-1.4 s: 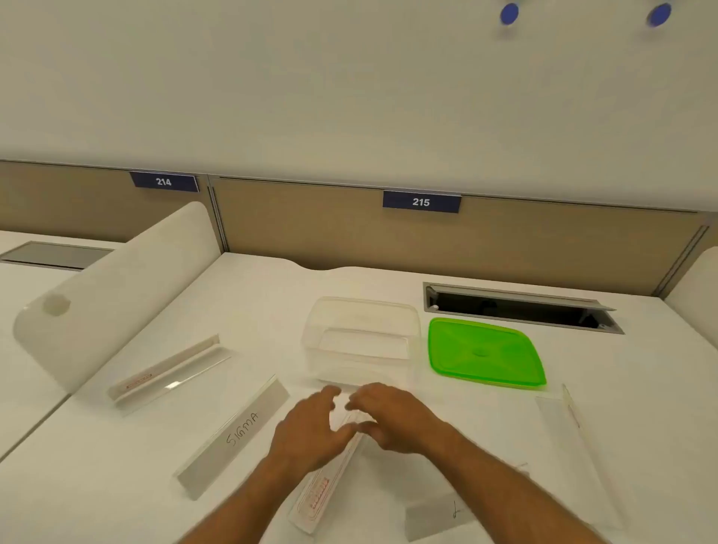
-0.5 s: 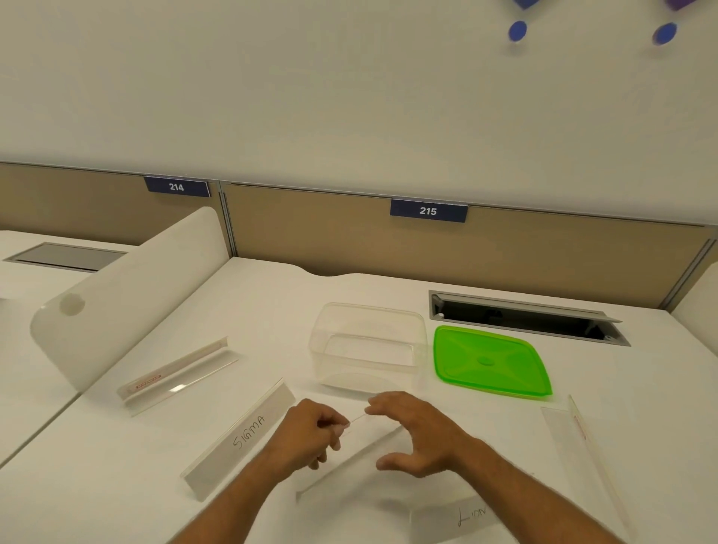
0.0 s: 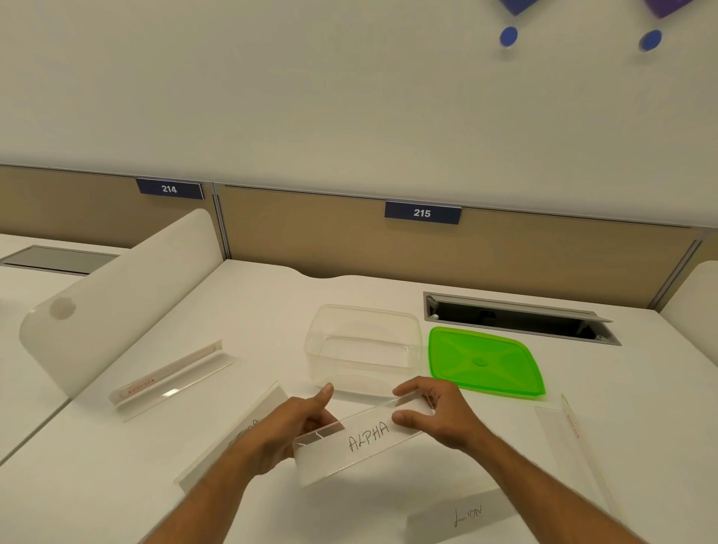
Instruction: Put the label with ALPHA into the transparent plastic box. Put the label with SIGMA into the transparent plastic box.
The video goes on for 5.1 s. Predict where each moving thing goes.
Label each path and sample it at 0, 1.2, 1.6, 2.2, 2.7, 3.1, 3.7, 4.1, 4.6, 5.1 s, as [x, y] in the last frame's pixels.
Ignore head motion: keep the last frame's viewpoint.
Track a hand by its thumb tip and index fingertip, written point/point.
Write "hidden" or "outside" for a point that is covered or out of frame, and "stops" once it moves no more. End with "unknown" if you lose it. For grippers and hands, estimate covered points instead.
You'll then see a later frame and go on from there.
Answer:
ALPHA label in clear holder: [365, 437] [375, 330] [365, 330] [364, 347] stops
SIGMA label in clear holder: [236, 435] [236, 435] [236, 435] [236, 435] [236, 435] [236, 435] [236, 435] [236, 435] [246, 434] [257, 436]
left hand: [332, 388]/[342, 435] [348, 339]/[349, 318] [339, 335]/[345, 314] [334, 345]/[340, 333] [339, 346]/[341, 333] [349, 318]/[342, 291] [291, 344]/[259, 306] [244, 373]/[213, 342] [244, 456]/[224, 426] [240, 449]/[236, 416]
right hand: [393, 418]/[395, 398] [396, 338]/[401, 318] [382, 335]/[385, 316] [384, 352]/[391, 339] [379, 349]/[386, 335] [359, 317]/[367, 296] [318, 351]/[329, 304] [268, 386]/[267, 338] [265, 431]/[248, 392] [282, 431]/[267, 395]

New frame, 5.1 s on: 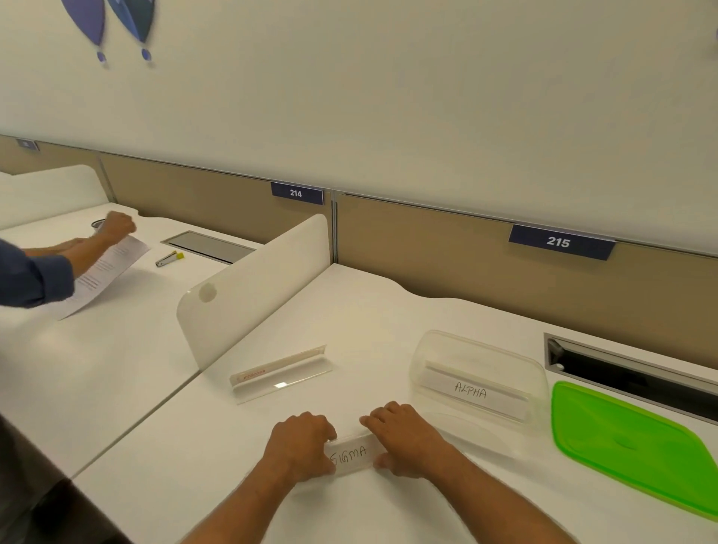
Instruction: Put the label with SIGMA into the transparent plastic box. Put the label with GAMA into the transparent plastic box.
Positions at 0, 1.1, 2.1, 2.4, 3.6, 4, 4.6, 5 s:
SIGMA label in clear holder: [350, 455] [465, 388] [474, 396] [471, 400] hidden hidden [475, 396] [475, 396]
GAMA label in clear holder: [280, 374] [280, 374] [280, 374] [280, 374] [280, 374] [280, 374] [280, 374] [294, 364]
left hand: [335, 467]/[334, 429] [453, 382]/[459, 355] [459, 384]/[467, 365] [457, 388]/[464, 371] [443, 347]/[417, 303] [379, 352]/[351, 312] [297, 362]/[284, 336] [275, 364]/[277, 362]
right hand: [377, 459]/[366, 416] [493, 401]/[484, 358] [499, 403]/[496, 377] [499, 406]/[496, 382] [448, 359]/[468, 315] [395, 362]/[411, 316] [321, 364]/[325, 331] [327, 357]/[318, 349]

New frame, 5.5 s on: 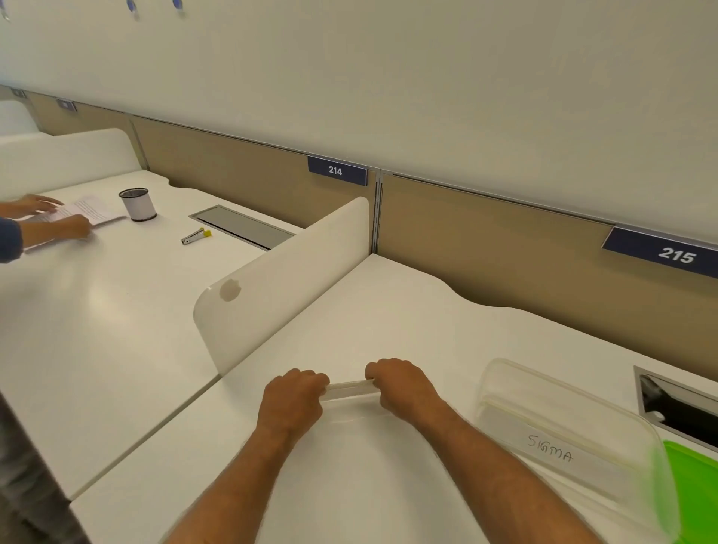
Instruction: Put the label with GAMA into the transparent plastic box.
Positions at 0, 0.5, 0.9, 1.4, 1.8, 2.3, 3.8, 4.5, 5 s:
GAMA label in clear holder: [346, 391] [371, 407] [402, 437] [430, 436] [448, 438] [526, 431] [552, 479] hidden hidden
left hand: [312, 385]/[321, 387] [355, 393]/[364, 395] [405, 425]/[397, 425] [427, 417]/[427, 420] [437, 402]/[434, 404] [483, 424]/[479, 397] [507, 451]/[511, 430] [568, 431]/[553, 398] [630, 492]/[586, 402]
right hand: [394, 384]/[374, 379] [385, 426]/[389, 384] [421, 414]/[429, 399] [468, 430]/[457, 369] [488, 435]/[482, 389] [570, 452]/[572, 407] [613, 502]/[603, 479] [600, 443]/[606, 411] [650, 502]/[696, 432]

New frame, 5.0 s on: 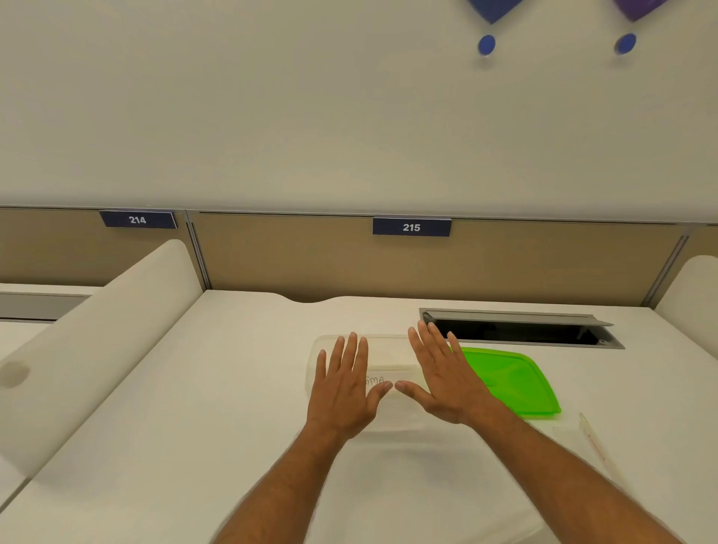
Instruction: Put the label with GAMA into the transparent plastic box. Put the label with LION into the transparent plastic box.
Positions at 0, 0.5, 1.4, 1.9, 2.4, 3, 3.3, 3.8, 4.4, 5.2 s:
LION label in clear holder: hidden outside outside outside [450, 489] [391, 401] [376, 377] [367, 389] [365, 401] hidden
left hand: [387, 380]/[361, 338] [426, 431]/[396, 378] outside/[461, 539] outside/[453, 535] [418, 499]/[422, 458] [363, 407]/[372, 371] [349, 382]/[360, 355] [342, 396]/[351, 372] [338, 395]/[350, 386] [382, 362]/[360, 324]
right hand: [399, 380]/[414, 328] [450, 435]/[463, 375] outside/[499, 507] outside/[492, 499] [469, 494]/[456, 443] [415, 404]/[408, 370] [399, 380]/[393, 353] [395, 389]/[384, 371] [394, 403]/[382, 386] [387, 363]/[402, 322]

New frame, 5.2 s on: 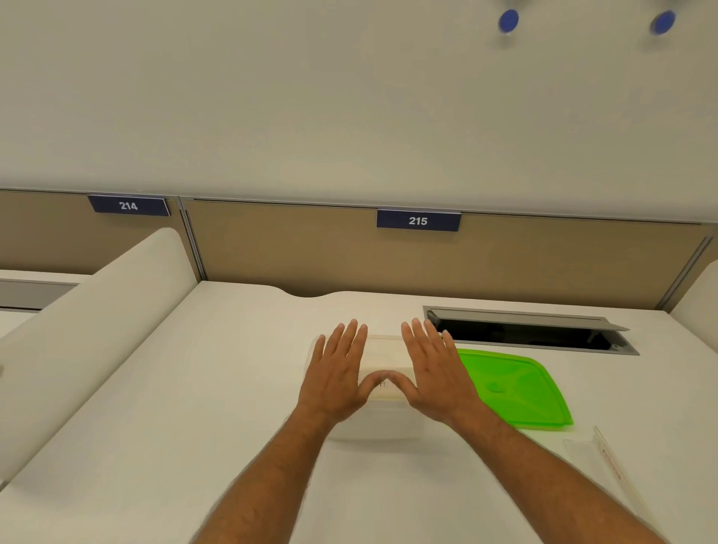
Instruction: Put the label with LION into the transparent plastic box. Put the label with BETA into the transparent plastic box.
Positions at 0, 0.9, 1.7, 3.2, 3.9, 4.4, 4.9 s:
BETA label in clear holder: [610, 480] hidden [611, 494] [584, 506] [534, 486] [452, 422] [386, 375]
left hand: [385, 370]/[362, 327] [505, 436]/[482, 371] outside/[603, 484] [542, 504]/[580, 467] [528, 484]/[518, 452] [441, 423]/[436, 394] [374, 375]/[375, 351]
right hand: [390, 370]/[407, 325] [525, 433]/[558, 389] [641, 505]/[655, 494] [591, 507]/[573, 509] [589, 443]/[557, 450] [479, 428]/[473, 405] [405, 376]/[402, 356]

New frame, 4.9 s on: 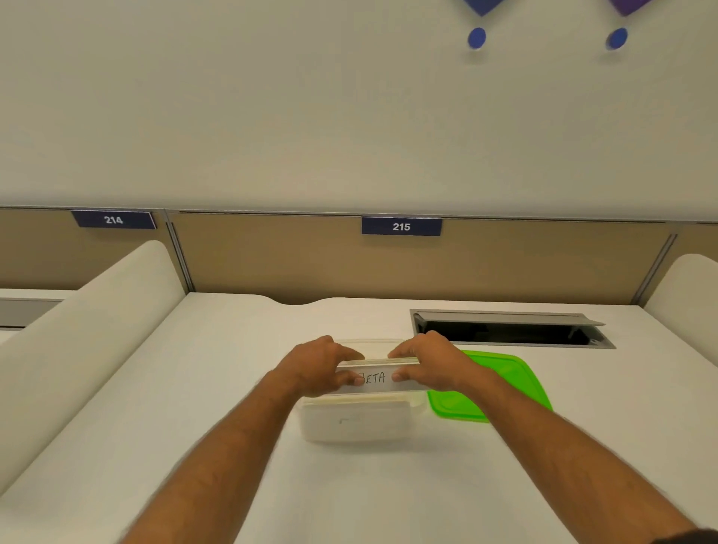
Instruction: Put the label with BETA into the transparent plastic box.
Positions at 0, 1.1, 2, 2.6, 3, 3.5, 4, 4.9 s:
SIGMA label in clear holder: [360, 386] [360, 386] [360, 386] [360, 386] [363, 392] [378, 430] [390, 472] [389, 504]
BETA label in clear holder: [374, 377] [362, 408] [357, 410] [357, 410] [362, 420] [378, 469] [391, 523] outside
transparent plastic box: [361, 393] [361, 393] [361, 393] [358, 387] [363, 396] [378, 440] [391, 490] [391, 528]
left hand: [362, 377]/[362, 354] [349, 409]/[350, 390] [311, 372]/[288, 353] [302, 373]/[308, 359] [306, 378]/[312, 362] [309, 419]/[317, 396] [312, 468]/[329, 443] [308, 505]/[319, 470]
right hand: [392, 377]/[389, 357] [382, 408]/[375, 389] [409, 362]/[421, 354] [415, 372]/[412, 362] [425, 378]/[420, 367] [450, 417]/[445, 399] [468, 464]/[456, 442] [474, 497]/[463, 469]

